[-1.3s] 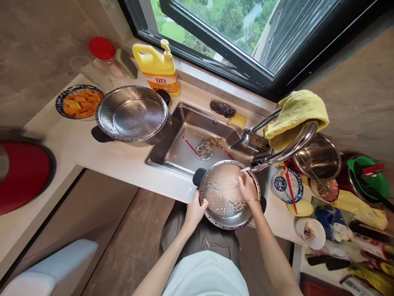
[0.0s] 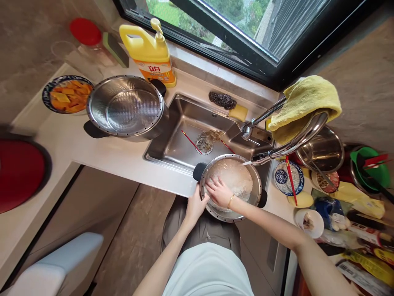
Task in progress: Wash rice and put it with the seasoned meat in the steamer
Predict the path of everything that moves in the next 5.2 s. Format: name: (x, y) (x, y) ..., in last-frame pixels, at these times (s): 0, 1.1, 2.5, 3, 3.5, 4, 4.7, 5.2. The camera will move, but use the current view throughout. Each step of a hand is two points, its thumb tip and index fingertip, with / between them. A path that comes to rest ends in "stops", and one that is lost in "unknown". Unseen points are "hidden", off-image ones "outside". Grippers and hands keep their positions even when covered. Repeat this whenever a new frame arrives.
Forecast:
right hand: (210, 195)/(203, 185) (209, 201)/(203, 193) (220, 189)/(217, 179) (215, 178)/(219, 167) (214, 182)/(220, 172) (219, 190)/(219, 183) (219, 194)/(225, 178) (212, 200)/(213, 187)

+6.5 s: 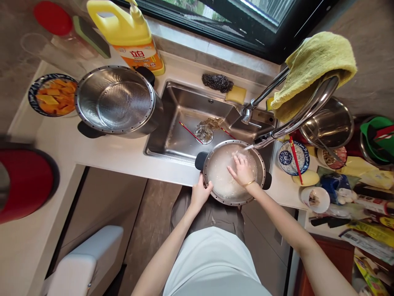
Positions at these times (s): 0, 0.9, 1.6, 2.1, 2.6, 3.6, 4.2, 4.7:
left hand: (210, 182)/(206, 172) (210, 182)/(207, 173) (210, 182)/(207, 173) (210, 182)/(206, 172) (210, 182)/(206, 172) (213, 179)/(203, 165) (214, 176)/(203, 164) (215, 173)/(203, 164)
right hand: (229, 167)/(233, 156) (236, 156)/(232, 156) (239, 148)/(231, 152) unknown

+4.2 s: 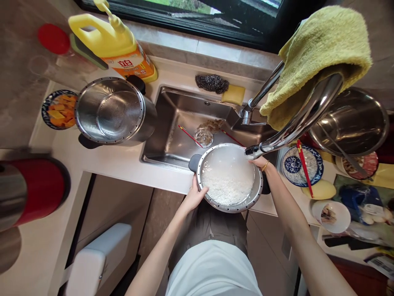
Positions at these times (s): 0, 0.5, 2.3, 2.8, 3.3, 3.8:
steel steamer pot with rice: (230, 178) (230, 177) (205, 180) (201, 181) (198, 182) (198, 182)

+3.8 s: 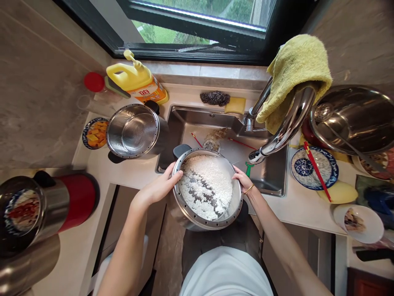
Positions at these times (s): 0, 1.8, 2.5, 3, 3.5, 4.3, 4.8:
steel steamer pot with rice: (207, 188) (206, 189) (203, 189) (203, 189) (203, 189) (236, 186) (238, 188)
left hand: (181, 172)/(181, 162) (181, 168)/(178, 161) (179, 167)/(178, 164) (179, 167)/(178, 164) (178, 168)/(177, 163) (212, 195)/(205, 180) (216, 200)/(206, 185)

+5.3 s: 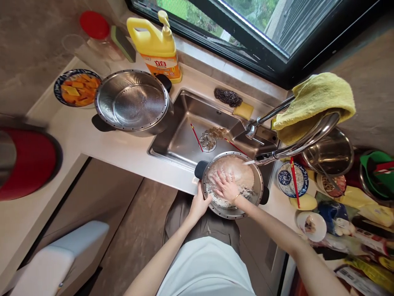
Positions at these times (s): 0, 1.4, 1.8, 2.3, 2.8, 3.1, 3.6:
right hand: (214, 185)/(213, 172) (221, 190)/(219, 175) (220, 166)/(221, 164) (219, 187)/(215, 172) (224, 178)/(223, 170) (212, 179)/(209, 173) (223, 171)/(223, 167)

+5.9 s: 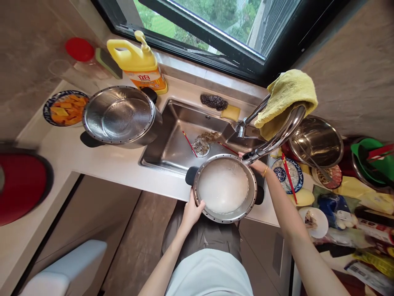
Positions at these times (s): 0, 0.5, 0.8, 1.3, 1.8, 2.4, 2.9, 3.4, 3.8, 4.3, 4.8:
steel steamer pot with rice: (225, 188) (224, 186) (219, 182) (205, 182) (194, 181) (191, 180) (191, 183) stops
left hand: (202, 200)/(193, 186) (196, 196)/(191, 181) (189, 182)/(189, 172) (175, 172)/(176, 165) (167, 160)/(169, 157) (165, 156)/(166, 157) (167, 156)/(167, 157) stops
right hand: (240, 160)/(238, 157) (247, 176)/(240, 162) (245, 176)/(241, 162) (233, 181)/(232, 162) (224, 184)/(224, 165) (221, 185)/(223, 168) (222, 189)/(223, 171) (220, 192)/(219, 174) (219, 193)/(218, 175) (219, 193)/(217, 177) (219, 194)/(216, 178)

